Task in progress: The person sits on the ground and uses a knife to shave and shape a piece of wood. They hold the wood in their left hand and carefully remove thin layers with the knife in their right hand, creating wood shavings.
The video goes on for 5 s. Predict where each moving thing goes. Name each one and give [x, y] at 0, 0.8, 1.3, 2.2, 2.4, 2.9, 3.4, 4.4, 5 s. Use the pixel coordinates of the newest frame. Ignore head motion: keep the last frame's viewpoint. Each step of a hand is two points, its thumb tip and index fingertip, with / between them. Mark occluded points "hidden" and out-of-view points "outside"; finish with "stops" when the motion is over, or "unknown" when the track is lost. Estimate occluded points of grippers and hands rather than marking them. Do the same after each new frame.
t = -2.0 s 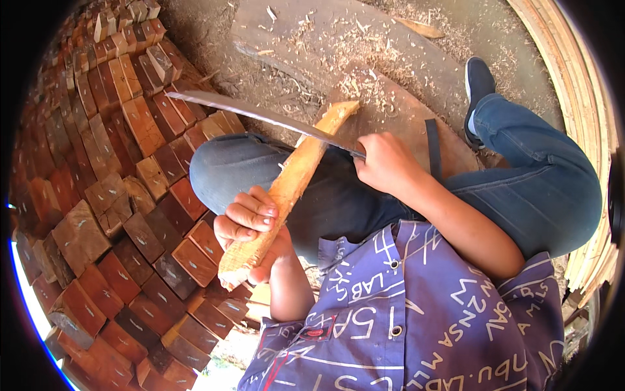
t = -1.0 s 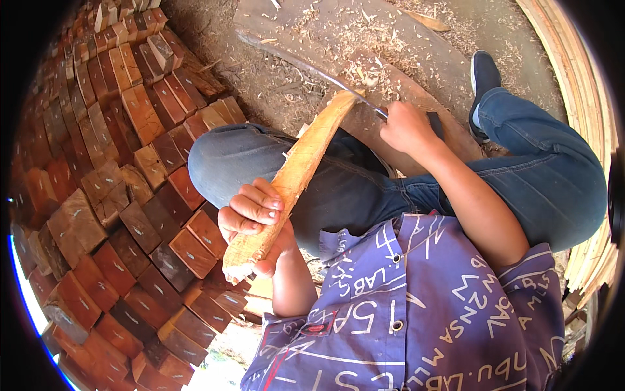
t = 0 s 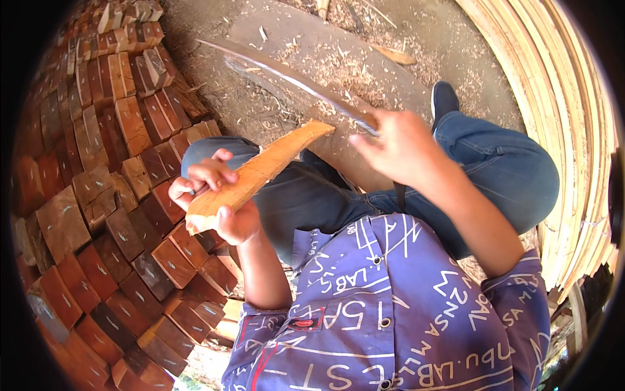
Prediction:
tapered light wooden piece: [264, 167] [300, 175] [292, 176] [231, 148] [230, 142] [240, 135] [272, 156] [280, 205] [272, 219]
long knife with wooden handle: [311, 88] [370, 88] [336, 95] [275, 113] [263, 127] [280, 115] [272, 142] [323, 135] [290, 163]
left hand: [223, 211]/[194, 180] [246, 213]/[256, 197] [269, 244]/[252, 216] [189, 190]/[184, 185] [181, 192]/[185, 184] [196, 197]/[193, 197] [236, 229]/[234, 230] [306, 292]/[279, 263] [300, 279]/[276, 256]
right hand: [360, 138]/[380, 135] [412, 112]/[412, 110] [374, 118]/[403, 129] [321, 147]/[334, 156] [317, 146]/[332, 153] [325, 139]/[343, 146] [323, 149]/[342, 157] [356, 167]/[365, 166] [346, 185]/[352, 174]

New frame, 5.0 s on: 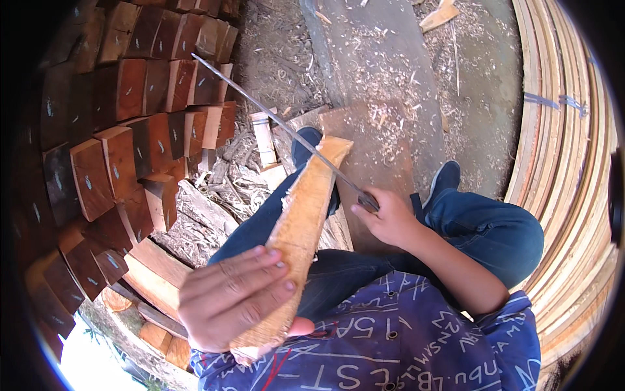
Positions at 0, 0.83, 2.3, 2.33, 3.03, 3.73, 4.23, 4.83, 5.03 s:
tapered light wooden piece: [298, 229] [298, 206] [293, 199] [292, 199] [291, 198] [291, 198] [291, 198] [291, 194] [297, 195]
long knife with wooden handle: [305, 143] [268, 150] [266, 137] [274, 128] [274, 139] [273, 132] [315, 111] [253, 151] [304, 118]
left hand: [309, 326]/[291, 289] [286, 340]/[277, 322] [259, 329]/[235, 306] [257, 324]/[232, 304] [257, 335]/[233, 315] [260, 331]/[235, 315] [251, 320]/[231, 307] [239, 329]/[220, 296] [265, 323]/[232, 295]
right hand: [353, 209]/[360, 200] [350, 192]/[356, 189] [343, 179]/[349, 177] [344, 178]/[349, 176] [347, 180]/[351, 173] [350, 174]/[355, 173] [356, 161]/[362, 164] [336, 189]/[342, 188] [350, 171]/[356, 174]

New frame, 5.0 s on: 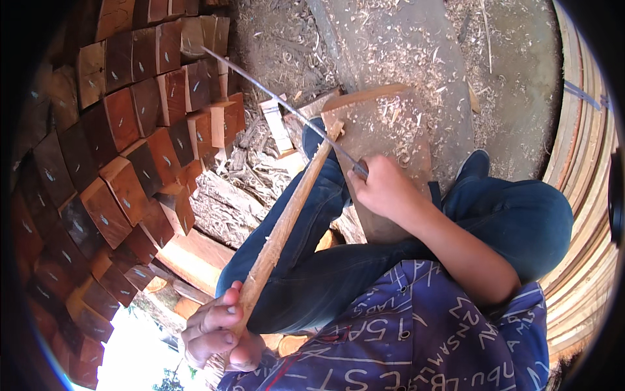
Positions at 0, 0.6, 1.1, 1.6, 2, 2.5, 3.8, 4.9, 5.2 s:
tapered light wooden piece: [276, 239] [274, 239] [264, 251] [265, 241] [268, 241] [208, 287] [229, 308] [276, 304] [293, 304]
long knife with wooden handle: [303, 119] [278, 140] [298, 118] [268, 155] [265, 155] [320, 47] [330, 211] [256, 218] [274, 184]
left hand: [239, 362]/[220, 333] [235, 371]/[213, 332] [232, 362]/[212, 323] [229, 365]/[211, 331] [232, 366]/[216, 329] [199, 296]/[193, 279] [237, 324]/[237, 314] [272, 342]/[262, 331] [297, 360]/[284, 348]
right hand: [356, 178]/[364, 179] [357, 183]/[364, 182] [357, 169]/[364, 168] [359, 183]/[364, 180] [362, 182]/[365, 175] [409, 118]/[431, 115] [371, 259]/[388, 258] [324, 235]/[354, 227] [338, 217]/[368, 220]

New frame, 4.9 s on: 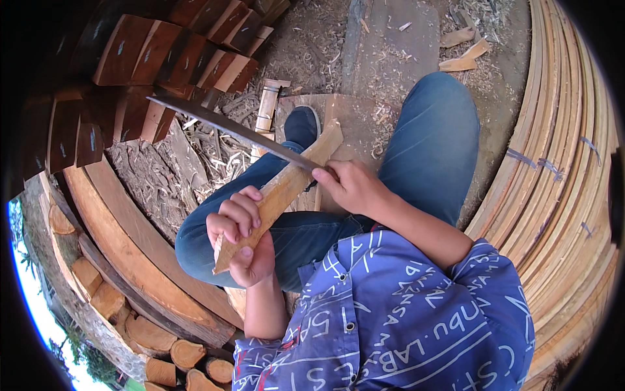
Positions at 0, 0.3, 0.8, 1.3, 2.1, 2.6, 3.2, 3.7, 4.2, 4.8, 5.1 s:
tapered light wooden piece: [278, 193] [302, 193] [289, 192] [280, 209] [305, 218] [300, 207] [296, 197] [297, 197] [304, 193] [307, 205] [312, 218]
long knife with wooden handle: [256, 139] [287, 118] [285, 127] [260, 155] [270, 182] [290, 142] [269, 143] [268, 155] [276, 153] [285, 138] [287, 140]
left hand: [250, 249]/[234, 238] [286, 270]/[265, 258] [266, 259]/[247, 250] [264, 256]/[250, 261] [304, 277]/[290, 276] [290, 270]/[277, 271] [272, 261]/[259, 261] [261, 258]/[250, 259] [268, 264]/[257, 262] [287, 263]/[271, 266] [302, 265]/[282, 269]
right hand: [318, 168]/[335, 180] [332, 159]/[347, 179] [326, 166]/[343, 186] [308, 189]/[329, 202] [324, 217]/[351, 225] [338, 183]/[356, 201] [320, 173]/[340, 189] [314, 181]/[335, 193] [332, 177]/[351, 191] stops

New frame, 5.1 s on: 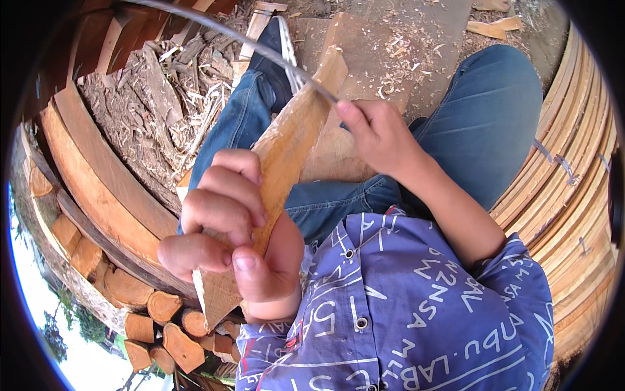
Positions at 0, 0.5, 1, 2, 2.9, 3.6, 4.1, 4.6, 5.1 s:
tapered light wooden piece: [278, 161] [269, 152] [249, 143] [252, 124] [241, 177] [301, 146] [304, 152] [300, 150] [292, 147]
long knife with wooden handle: [266, 52] [316, 39] [277, 43] outside [424, 1] [341, 27] [259, 97] [274, 86] [269, 96]
left hand: [246, 258]/[218, 253] [225, 235]/[207, 242] [213, 220]/[198, 224] [252, 74]/[207, 86] [187, 216]/[190, 176] [259, 286]/[246, 264] [264, 314]/[247, 292] [254, 311]/[240, 288] [241, 309]/[231, 287]
right hand: [332, 106]/[351, 133] [354, 89]/[372, 118] [341, 102]/[358, 121] [396, 72]/[407, 76] [395, 45]/[397, 41] [368, 129]/[387, 135] [344, 157]/[359, 163] [346, 148]/[360, 154] [344, 153]/[355, 155]

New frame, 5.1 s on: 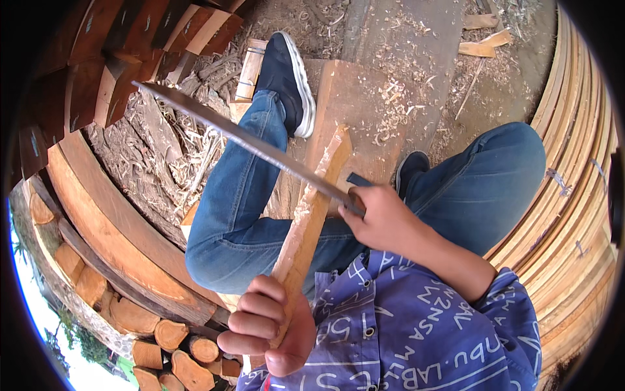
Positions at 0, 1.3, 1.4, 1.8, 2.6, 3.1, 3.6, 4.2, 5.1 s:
tapered light wooden piece: [304, 233] [305, 231] [303, 233] [301, 231] [301, 236] [295, 238] [298, 235] [295, 260] [281, 246]
long knife with wooden handle: [271, 155] [279, 147] [284, 132] [286, 142] [283, 136] [295, 132] [301, 124] [328, 99] [303, 117]
left hand: [278, 368]/[265, 348] [288, 356]/[270, 344] [284, 356]/[268, 343] [275, 356]/[260, 339] [279, 347]/[265, 336] [274, 354]/[259, 338] [279, 351]/[264, 337] [298, 371]/[291, 349] [289, 362]/[256, 335]
right hand: [345, 211]/[355, 210] [356, 202]/[369, 206] [354, 200]/[367, 204] [349, 202]/[360, 205] [361, 200]/[368, 200] [359, 191]/[369, 194] [368, 185]/[373, 184] [370, 189]/[390, 195] [360, 198]/[379, 205]

